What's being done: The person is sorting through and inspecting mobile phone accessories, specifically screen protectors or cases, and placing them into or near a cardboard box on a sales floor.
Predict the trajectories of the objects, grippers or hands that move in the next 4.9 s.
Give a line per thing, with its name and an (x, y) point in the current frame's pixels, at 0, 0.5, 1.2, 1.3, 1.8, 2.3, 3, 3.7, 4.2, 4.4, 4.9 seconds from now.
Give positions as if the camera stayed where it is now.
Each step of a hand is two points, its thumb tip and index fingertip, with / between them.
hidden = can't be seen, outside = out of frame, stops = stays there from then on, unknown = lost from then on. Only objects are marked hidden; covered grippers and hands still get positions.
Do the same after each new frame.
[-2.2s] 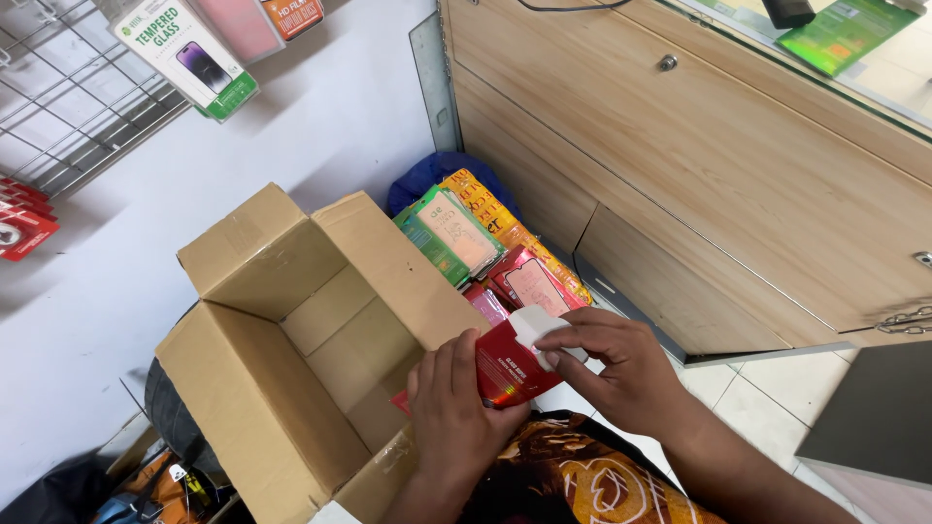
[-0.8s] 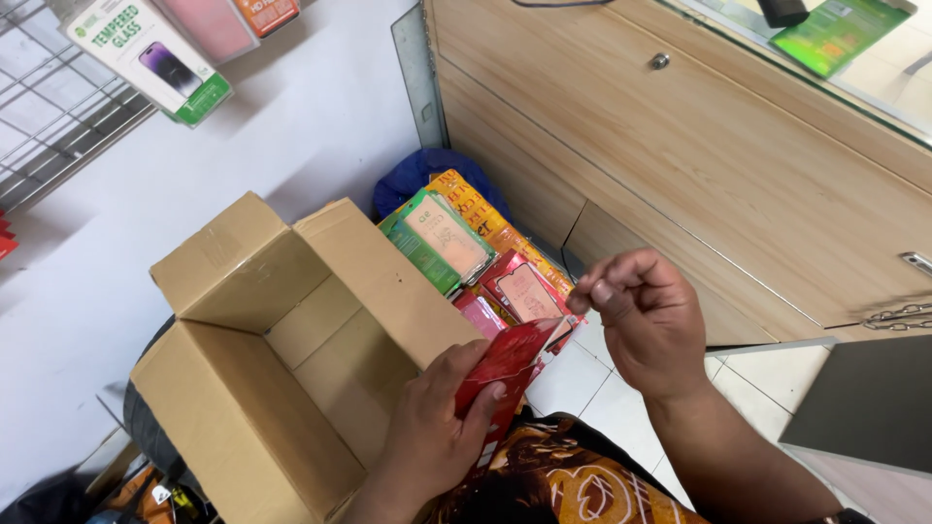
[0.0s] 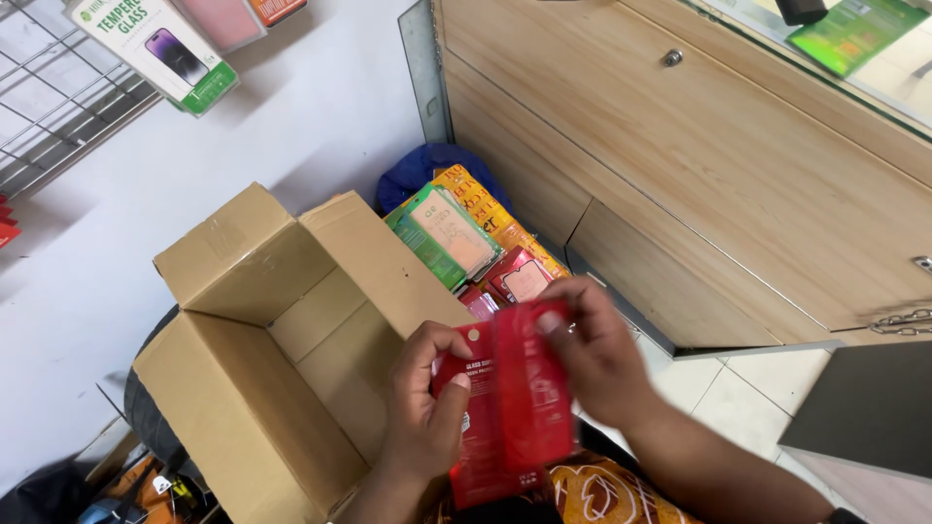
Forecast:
open cardboard box: (306, 354) (306, 354) (306, 354) (306, 354) (306, 354) (319, 352) (342, 331) (343, 334) (331, 333) stops
red glass protector package: (481, 422) (474, 395) (516, 305) (516, 307) (520, 306) (520, 306) hidden hidden hidden hidden hidden
red screen protector: (532, 386) (484, 381) (519, 300) (519, 301) (519, 289) stops
left hand: (460, 373)/(463, 356) (441, 366)/(414, 332) (451, 386)/(421, 356) (450, 383)/(424, 358) (450, 374)/(429, 350) (441, 386)/(423, 364) (317, 459)/(276, 449) (318, 465)/(281, 431) (365, 493)/(328, 467) (361, 480)/(331, 470) (348, 472)/(329, 470)
right hand: (549, 319)/(547, 299) (502, 358)/(490, 334) (538, 289)/(539, 255) (535, 288)/(545, 253) (526, 306)/(549, 265) (523, 310)/(532, 278) (410, 376)/(397, 314) (418, 376)/(385, 324) (427, 423)/(414, 380) (424, 417)/(420, 379) (422, 412)/(428, 379)

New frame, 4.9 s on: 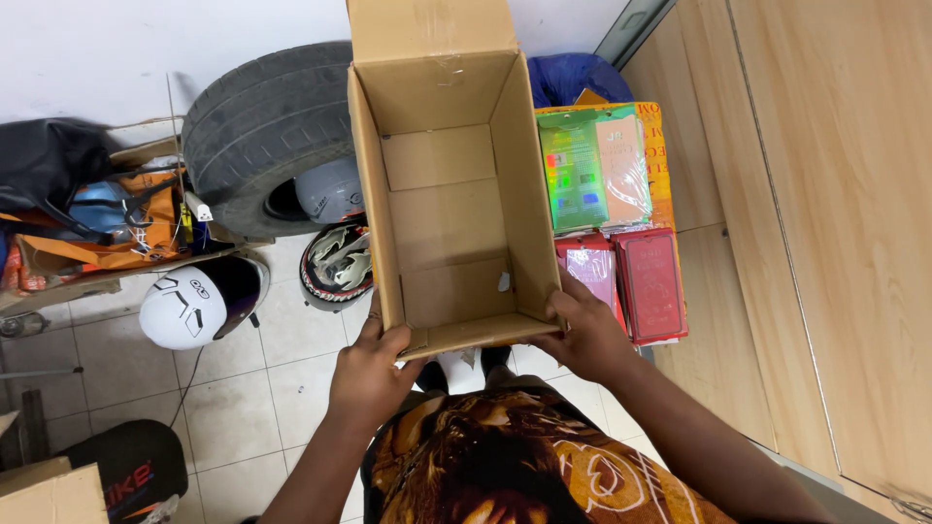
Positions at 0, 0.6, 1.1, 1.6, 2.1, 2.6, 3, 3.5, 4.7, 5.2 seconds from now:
red glass protector package: hidden hidden hidden hidden hidden hidden (649, 282) (664, 274) (569, 382) (557, 401)
red screen protector: (651, 284) (651, 284) (651, 284) (651, 284) (651, 284) (651, 284) (657, 272) (681, 266) (805, 331) (684, 268)
left hand: (426, 350)/(409, 336) (419, 372)/(389, 343) (428, 379)/(395, 319) (424, 316)/(385, 263) (424, 309)/(385, 250) (435, 301)/(392, 246) (435, 303)/(393, 250) (497, 299)/(476, 246) (540, 305)/(594, 273) (515, 295)/(596, 286)
right hand: (525, 341)/(554, 317) (522, 352)/(550, 315) (554, 314)/(576, 242) (537, 286)/(541, 232) (586, 273)/(596, 247) (644, 301)/(683, 284) (656, 295)/(688, 285) (700, 291)/(706, 276) (728, 321)/(739, 303) (640, 303)/(640, 280)

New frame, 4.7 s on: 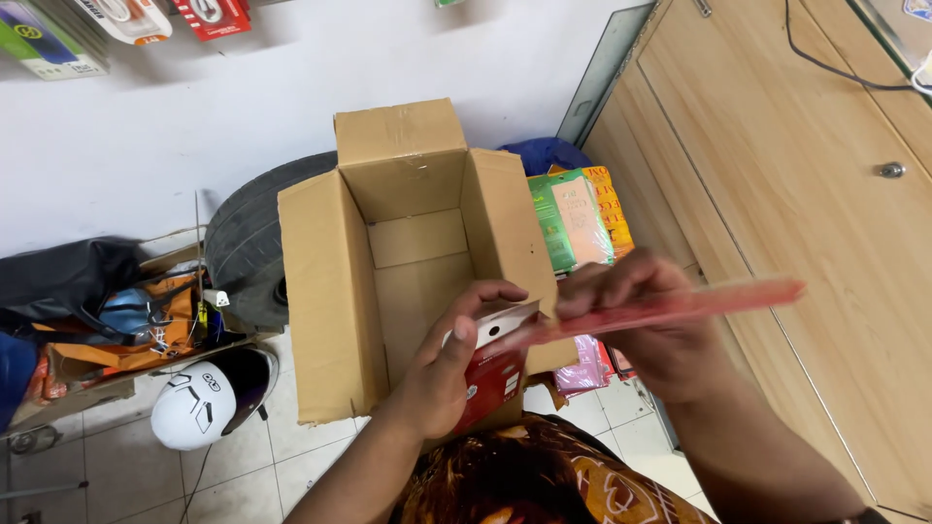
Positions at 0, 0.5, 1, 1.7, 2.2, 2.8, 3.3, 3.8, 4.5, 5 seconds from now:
red glass protector package: (492, 378) (489, 398) (489, 401) (492, 388) (498, 372) (496, 375) (510, 385) (503, 399) (493, 413) (491, 400)
red screen protector: (648, 311) (565, 281) (523, 306) (492, 311) (501, 300) (502, 305) (525, 381) (521, 410) (504, 426) (499, 405)
left hand: (460, 318)/(522, 298) (446, 315)/(527, 309) (456, 305)/(538, 313) (421, 283)/(514, 290) (428, 294)/(522, 281) (436, 302)/(524, 291) (502, 513)/(540, 332) outside/(519, 342) outside/(503, 342) outside/(499, 345)
right hand: (612, 317)/(619, 303) (550, 313)/(544, 294) (552, 294)/(562, 246) (506, 338)/(509, 295) (506, 346)/(510, 287) (514, 332)/(519, 294) (547, 393)/(561, 376) (548, 394)/(558, 390) (542, 391)/(555, 384) (528, 400)/(530, 386)

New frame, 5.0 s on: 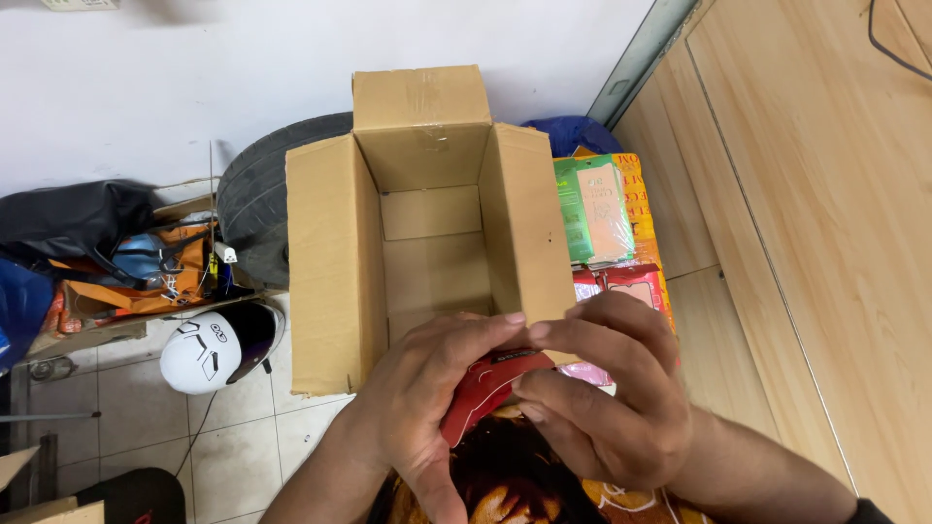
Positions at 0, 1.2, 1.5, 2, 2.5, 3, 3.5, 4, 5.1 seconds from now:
red glass protector package: (488, 390) (474, 361) (469, 324) (405, 230) stops
red Ceramics package: (635, 281) (635, 281) (635, 281) (635, 281) (635, 281) (635, 281) (635, 281) (689, 265) (705, 255)
peach screen protector: (634, 314) (634, 314) (634, 314) (634, 314) (634, 314) (634, 314) (634, 314) (635, 297) (645, 288)
left hand: outside/(502, 332) (446, 303)/(450, 270) (432, 319)/(381, 267) (436, 389)/(422, 358) (443, 390)/(426, 353) (437, 384)/(422, 353) (473, 357)/(449, 331) (485, 323)/(476, 316) (496, 327)/(480, 318)
right hand: (527, 393)/(531, 379) (506, 383)/(498, 350) (506, 351)/(499, 302) (417, 249)/(423, 218) (427, 275)/(422, 229) (396, 266)/(409, 220) (635, 329)/(667, 313) (615, 316)/(647, 293) (612, 317)/(657, 288)

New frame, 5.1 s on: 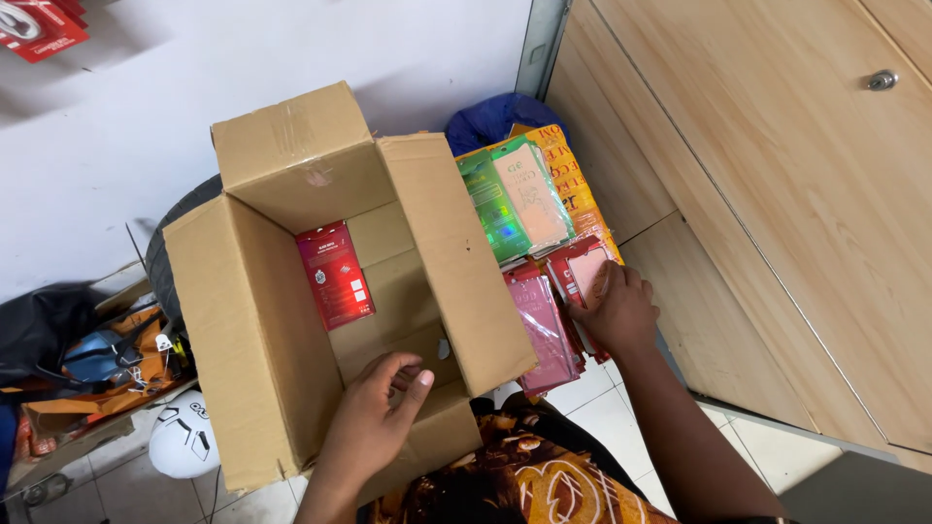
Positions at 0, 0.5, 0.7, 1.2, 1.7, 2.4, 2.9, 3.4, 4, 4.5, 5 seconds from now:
red Ceramics package: (585, 284) (535, 329) (488, 374) (441, 412) (393, 446) outside (421, 498) (455, 452) (455, 463) (413, 464) (400, 460)
peach screen protector: (590, 277) (550, 322) (508, 366) (467, 393) (602, 404) outside (451, 492) (455, 425) (472, 455) (422, 441) (408, 438)
left hand: (430, 376)/(417, 364) (471, 370)/(447, 319) (458, 346)/(450, 318) (367, 357)/(462, 314) (334, 494)/(443, 366) outside/(466, 414) outside/(470, 400) (344, 448)/(511, 381) outside/(484, 379) (357, 483)/(478, 367) (435, 461)/(454, 371)
right hand: (569, 310)/(608, 267) (534, 366)/(570, 284) (494, 438)/(516, 319) (482, 398)/(495, 326) (627, 370)/(612, 350) outside/(595, 474) outside/(562, 490) (485, 451)/(471, 391) (499, 465)/(510, 454) (458, 432)/(454, 420) (453, 426)/(440, 403)

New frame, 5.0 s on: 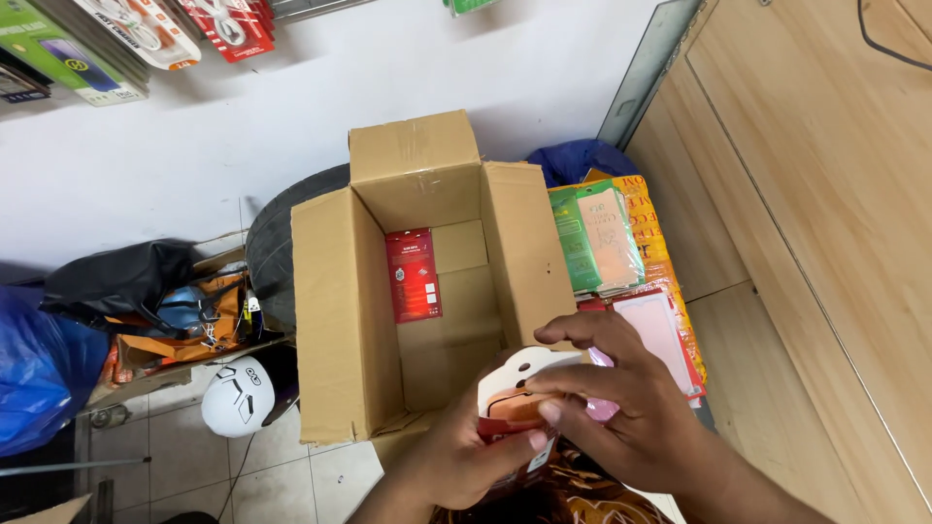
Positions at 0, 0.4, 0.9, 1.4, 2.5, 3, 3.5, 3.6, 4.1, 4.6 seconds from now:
red Ceramics package: (517, 419) (504, 418) (451, 415) (449, 293) (413, 279) stops
red Ceramics package: (657, 338) (657, 338) (657, 338) (657, 338) (657, 338) (657, 334) (666, 338) (669, 336) (662, 335) (542, 393)
pale pink screen protector: (655, 339) (655, 339) (655, 339) (655, 339) (655, 339) (660, 330) (669, 333) (672, 332) (672, 332) (566, 389)
left hand: (534, 434)/(548, 363) (504, 386)/(500, 352) (408, 362)/(415, 345) (432, 423)/(411, 374) (459, 402)/(436, 372) (541, 374)/(510, 355) (546, 370)/(514, 359) (548, 371)/(516, 358) (553, 384)/(516, 339) (504, 367)/(506, 336)
right hand: (551, 408)/(543, 384) (543, 415)/(548, 357) (487, 421)/(478, 403) (474, 304)/(482, 272) (647, 371)/(680, 357) (636, 386)/(672, 357) (649, 388)/(681, 351) (652, 385)/(684, 348) (639, 379)/(689, 365) (587, 407)/(592, 377)

